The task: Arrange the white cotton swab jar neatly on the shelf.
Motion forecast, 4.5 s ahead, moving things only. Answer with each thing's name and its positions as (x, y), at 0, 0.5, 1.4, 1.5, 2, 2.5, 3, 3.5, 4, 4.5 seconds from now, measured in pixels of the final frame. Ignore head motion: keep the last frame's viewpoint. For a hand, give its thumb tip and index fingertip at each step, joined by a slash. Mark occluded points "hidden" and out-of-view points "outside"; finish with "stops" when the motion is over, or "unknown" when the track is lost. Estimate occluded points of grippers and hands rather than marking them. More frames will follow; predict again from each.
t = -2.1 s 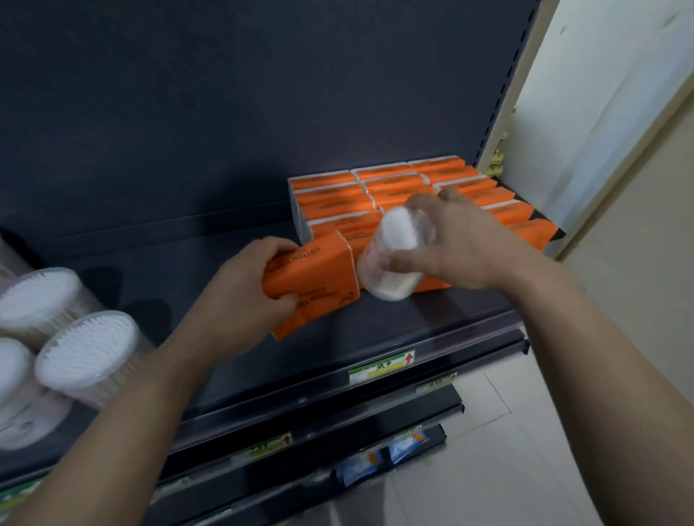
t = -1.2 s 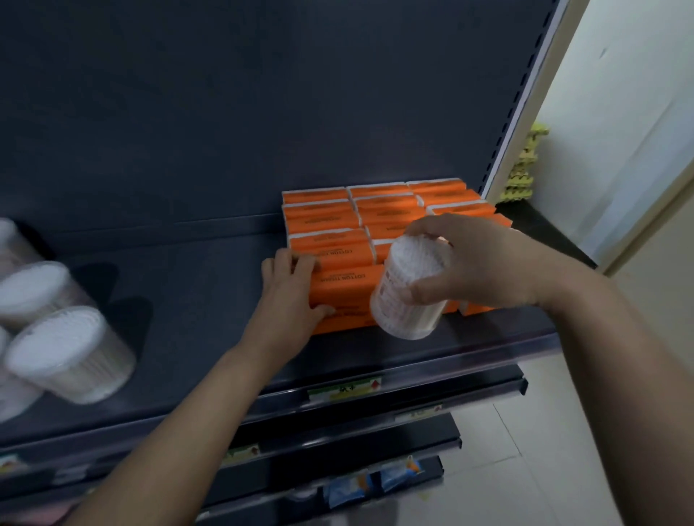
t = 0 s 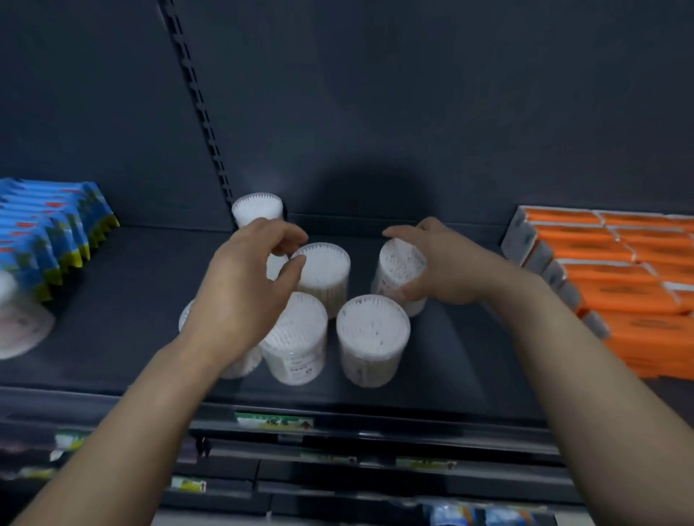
white cotton swab jar: (17, 317) (17, 317) (5, 310) (14, 312) (126, 246) (142, 246) (195, 200) (280, 195) (289, 217) (296, 230)
white cotton swab jar: (258, 212) (258, 212) (258, 212) (258, 212) (252, 222) (258, 231) (292, 192) (385, 191) (371, 227) (376, 230)
left hand: (300, 256)/(305, 240) (287, 252)/(292, 232) (0, 305)/outside (12, 305)/outside (117, 241)/(88, 203) (144, 236)/(105, 200) (191, 195)/(156, 145) (273, 192)/(257, 140) (296, 206)/(272, 166) (307, 212)/(284, 188)
right hand: (392, 292)/(379, 223) (403, 287)/(358, 240) (93, 243)/(104, 208) (92, 244)/(106, 208) (222, 211)/(247, 189) (245, 239)/(242, 190) (250, 173)/(285, 161) (369, 194)/(382, 145) (351, 216)/(362, 179) (355, 213)/(375, 181)

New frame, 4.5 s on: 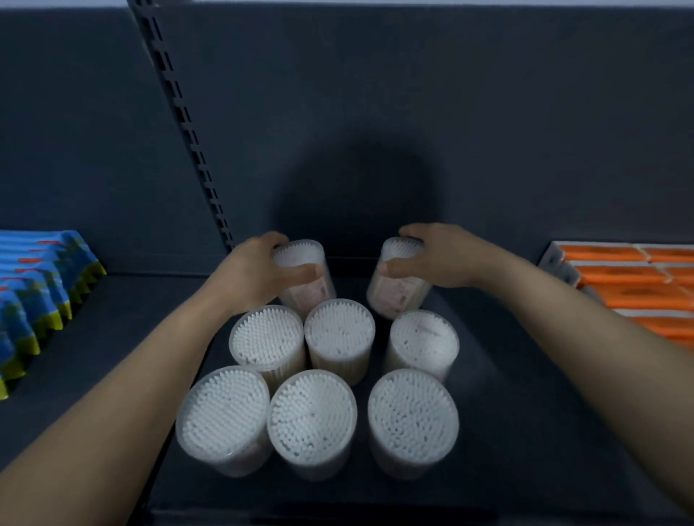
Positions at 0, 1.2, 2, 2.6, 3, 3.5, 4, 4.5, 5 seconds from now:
white cotton swab jar: (422, 345) (422, 345) (418, 344) (436, 344) (436, 346) (423, 359) (406, 360) stops
white cotton swab jar: (305, 277) (313, 289) (298, 283) stops
white cotton swab jar: (398, 278) (387, 293) stops
white cotton swab jar: (412, 422) (412, 422) (412, 422) (412, 422) (412, 422) (412, 422) (400, 425) (434, 407) (421, 407)
white cotton swab jar: (312, 423) (312, 423) (312, 423) (312, 423) (312, 423) (312, 423) (318, 431) (345, 438) (357, 446)
left hand: (321, 266)/(291, 234) (336, 312)/(334, 272) (355, 353)/(369, 296) (364, 343)/(362, 285) (366, 342)/(353, 285) (355, 349)/(342, 316) (350, 453)/(313, 372) (367, 460)/(350, 372) (353, 451)/(365, 410)
right hand: (377, 266)/(394, 223) (383, 307)/(400, 256) (382, 347)/(432, 338) (401, 314)/(448, 318) (406, 337)/(457, 324) (384, 349)/(420, 330) (360, 426)/(429, 432) (407, 454)/(456, 375) (412, 462)/(456, 421)

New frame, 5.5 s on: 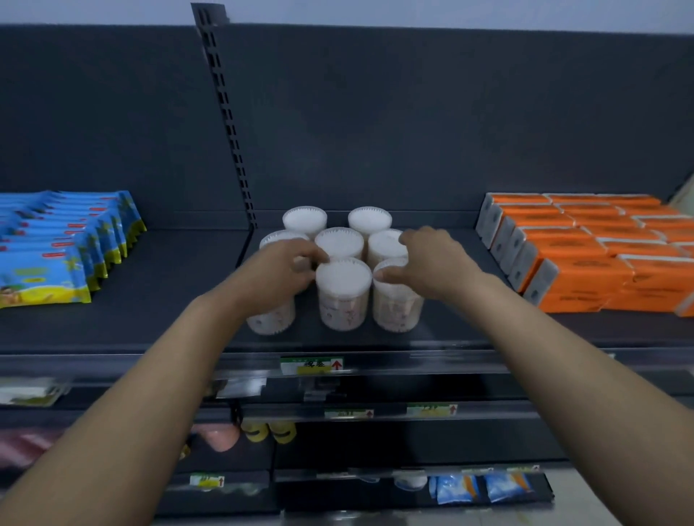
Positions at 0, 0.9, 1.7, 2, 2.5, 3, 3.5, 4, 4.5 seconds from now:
white cotton swab jar: (305, 222) (305, 222) (305, 222) (305, 222) (305, 222) (305, 222) (311, 221) (318, 226) (321, 229)
white cotton swab jar: (397, 297) (410, 307) stops
white cotton swab jar: (271, 307) (287, 299) (284, 294) stops
white cotton swab jar: (281, 241) (281, 241) (290, 250) stops
left hand: (313, 271)/(330, 262) (290, 294)/(282, 260) (304, 243)/(275, 241) (304, 234)/(263, 239) (301, 246)/(276, 245) (303, 231)/(280, 228) (313, 217)/(296, 205) (324, 220)/(310, 203) (332, 224)/(315, 205)
right hand: (373, 272)/(400, 248) (315, 288)/(344, 258) (320, 247)/(337, 220) (312, 241)/(339, 232) (322, 253)/(338, 227) (333, 229)/(353, 222) (373, 251)/(396, 228) (361, 226)/(368, 195) (361, 229)/(359, 197)

